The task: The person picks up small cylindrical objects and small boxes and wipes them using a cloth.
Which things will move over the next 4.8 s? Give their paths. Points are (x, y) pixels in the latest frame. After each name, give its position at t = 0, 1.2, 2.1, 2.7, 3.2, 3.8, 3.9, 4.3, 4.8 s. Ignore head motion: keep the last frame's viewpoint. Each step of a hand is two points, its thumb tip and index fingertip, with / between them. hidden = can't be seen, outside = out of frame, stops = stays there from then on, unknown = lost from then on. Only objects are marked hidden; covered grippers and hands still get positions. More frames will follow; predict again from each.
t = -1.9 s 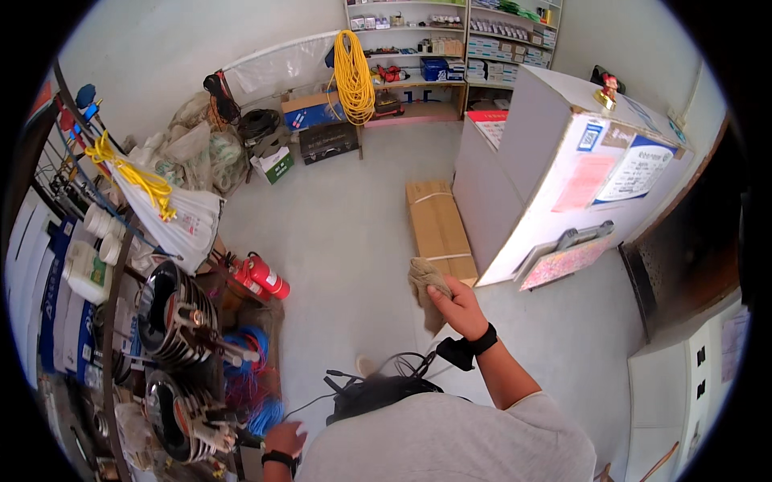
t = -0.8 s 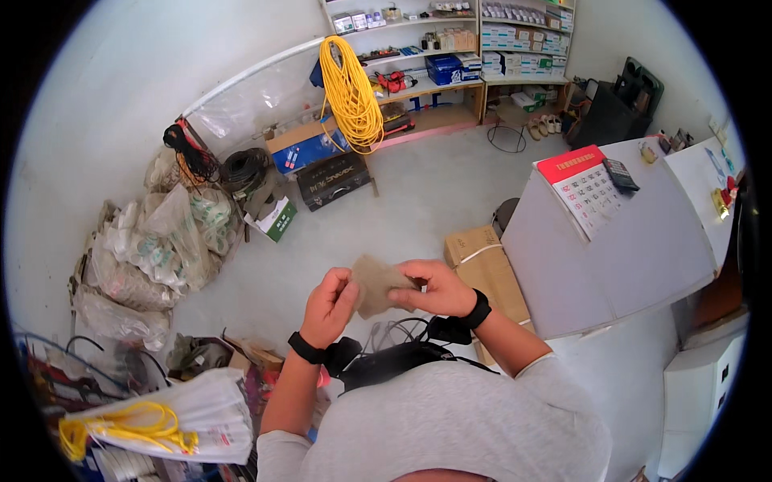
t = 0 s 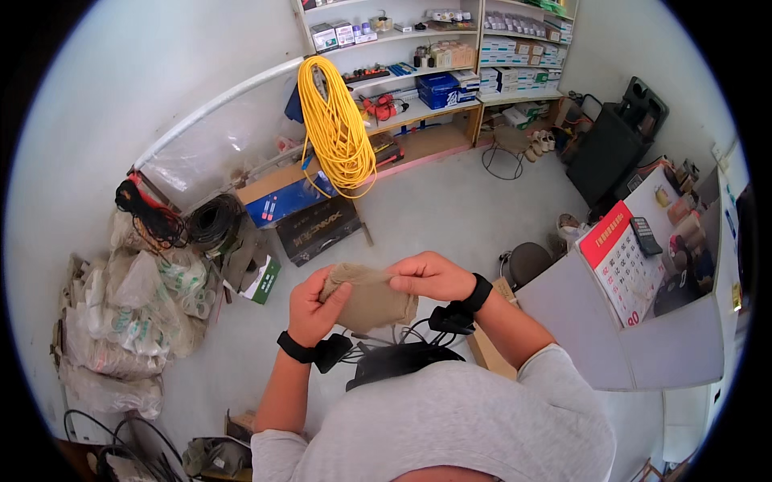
beige cloth: (369, 298) (452, 93) hidden hidden hidden hidden hidden hidden (446, 32)
left hand: (347, 287)/(347, 269) (392, 91)/(388, 84) (379, 44)/(377, 41) (357, 6)/outside outside outside outside stops
right hand: (395, 284)/(381, 283) (467, 90)/(453, 85) unknown

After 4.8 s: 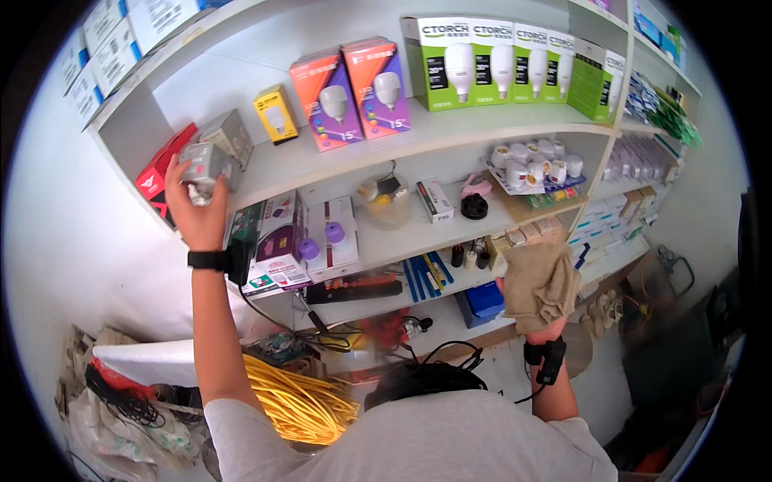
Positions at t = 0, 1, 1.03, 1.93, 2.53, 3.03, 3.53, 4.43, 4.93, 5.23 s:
beige cloth: (538, 284) (444, 248) (443, 250) (461, 281) (421, 299) (457, 256) (421, 306) (434, 307) (449, 292) (473, 290)
small grey 5W bulb box: (206, 170) (445, 289) (448, 292) (395, 274) (395, 260) (401, 275) (393, 274) (383, 277) (388, 278) (275, 187)
left hand: (218, 177)/(190, 159) (436, 309)/(451, 269) (439, 313)/(451, 270) (390, 277)/(373, 237) (396, 274)/(367, 230) (383, 278)/(376, 242) (371, 277)/(368, 246) (380, 298)/(367, 253) (405, 307)/(357, 247) (298, 210)/(249, 180)
right hand: (570, 275)/(546, 251) (436, 289)/(427, 251) (439, 286)/(425, 254) (482, 273)/(444, 250) (421, 328)/(414, 269) (465, 265)/(441, 245) (426, 338)/(402, 287) (436, 327)/(412, 276) (464, 265)/(429, 270) (501, 264)/(462, 262)

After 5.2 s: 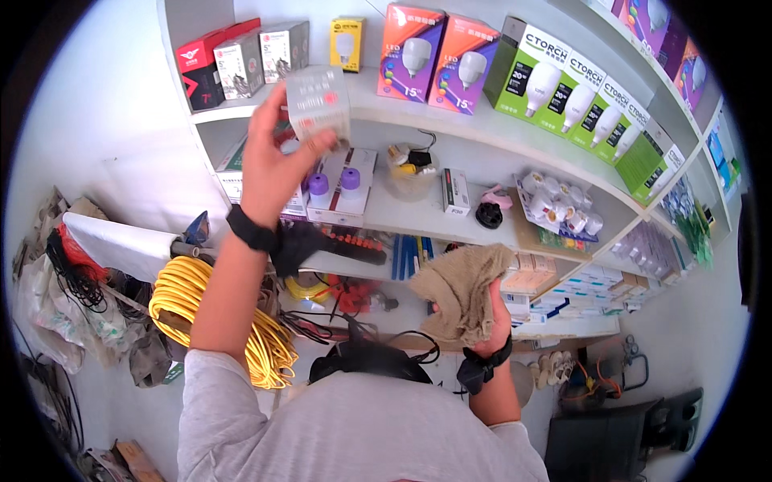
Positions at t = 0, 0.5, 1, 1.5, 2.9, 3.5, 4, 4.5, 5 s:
beige cloth: (462, 290) (485, 303) (490, 310) (492, 315) (469, 256) (467, 273) (400, 290) (413, 317) (446, 269)
small grey 5W bulb box: (318, 106) (307, 61) (316, 55) (328, 50) (338, 52) stops
small grey 5W bulb box: (279, 54) (279, 54) (279, 54) (279, 54) (403, 215) (371, 242) (364, 222) (355, 219) (359, 234)
left hand: (332, 137)/(293, 89) (315, 58)/(286, 38) (319, 54)/(298, 25) (315, 55)/(323, 21) (400, 243)/(390, 166) (374, 258)/(366, 203) (367, 243)/(363, 196) (371, 253)/(348, 193) (356, 239)/(350, 196)
right hand: (499, 277)/(462, 259) (519, 296)/(490, 276) (525, 306)/(497, 285) (527, 311)/(498, 291) (456, 270)/(463, 220) (441, 288)/(451, 238) (397, 305)/(400, 261) (408, 323)/(398, 295) (459, 265)/(437, 249)

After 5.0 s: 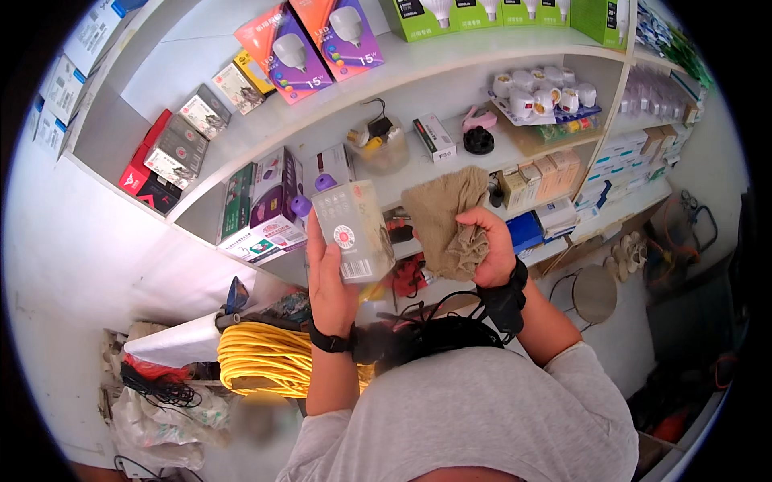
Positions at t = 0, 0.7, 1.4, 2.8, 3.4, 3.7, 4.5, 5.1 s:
beige cloth: (449, 222) (381, 284) (439, 224) (414, 281) (439, 246) (442, 236) (490, 254) (481, 260)
small grey 5W bulb box: (353, 231) (336, 222) (366, 244) (324, 234) (367, 245) (349, 228) (229, 99) (227, 102)
left hand: (337, 245)/(318, 207) (323, 249)/(316, 220) (348, 257)/(341, 217) (288, 244)/(324, 211) (367, 264)/(350, 228) (350, 247)/(324, 210) (253, 106)/(200, 100) (246, 114)/(200, 103)
right hand: (459, 211)/(432, 206) (415, 296)/(362, 280) (432, 246)/(414, 197) (420, 291)/(389, 269) (454, 258)/(418, 239) (468, 244)/(430, 222) (503, 258)/(479, 239) (497, 265)/(471, 248)

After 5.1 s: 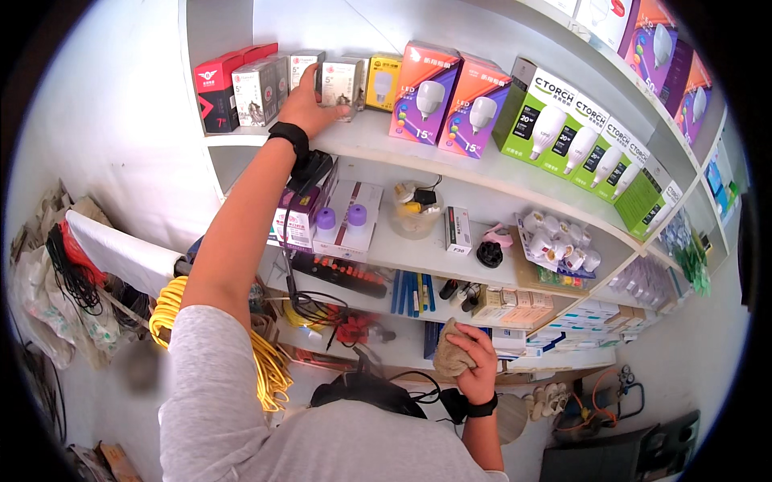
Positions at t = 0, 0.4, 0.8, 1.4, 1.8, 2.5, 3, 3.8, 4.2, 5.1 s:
beige cloth: (452, 349) (449, 353) (453, 352) (448, 347) (445, 306) (395, 358) (425, 316) (429, 311) (410, 317) (405, 347)
small grey 5W bulb box: (252, 94) (252, 94) (252, 94) (257, 110) (333, 264) (336, 272) (377, 279) (344, 276) (367, 288) (357, 271)
left hand: (342, 108)/(313, 65) (336, 104)/(316, 63) (295, 98)/(289, 58) (259, 131)/(228, 102) (309, 248)/(308, 207) (314, 263)/(316, 224) (363, 292)/(359, 251) (316, 259)/(361, 245) (377, 319)/(374, 256) (356, 280)/(358, 246)
right hand: (461, 360)/(452, 337) (457, 360)/(448, 341) (464, 362)/(451, 339) (448, 352)/(446, 331) (442, 321)/(449, 280) (394, 356)/(378, 330) (410, 331)/(424, 272) (436, 320)/(436, 291) (402, 338)/(418, 277) (402, 354)/(397, 320)

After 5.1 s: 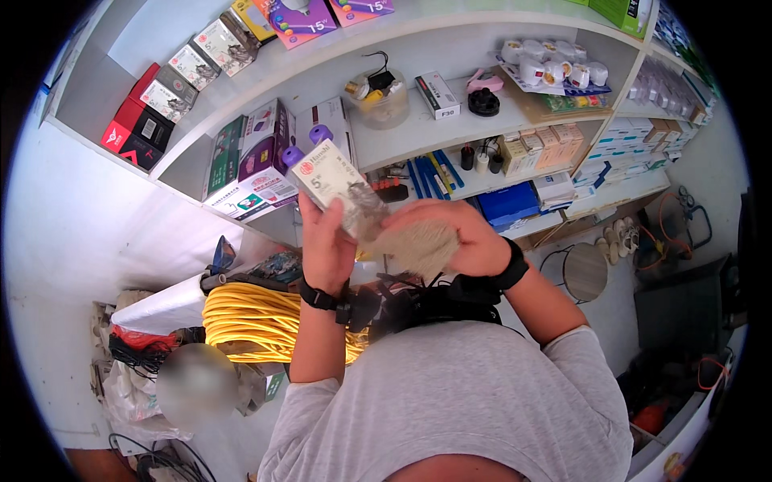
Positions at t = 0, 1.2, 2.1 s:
beige cloth: (416, 246) (406, 211) (421, 213)
small grey 5W bulb box: (338, 190) (372, 217) (357, 166)
left hand: (332, 201)/(324, 167) (395, 233)/(370, 173) (374, 210)/(338, 150)
right hand: (418, 254)/(392, 220) (423, 223)/(394, 177) (430, 169)/(394, 177)

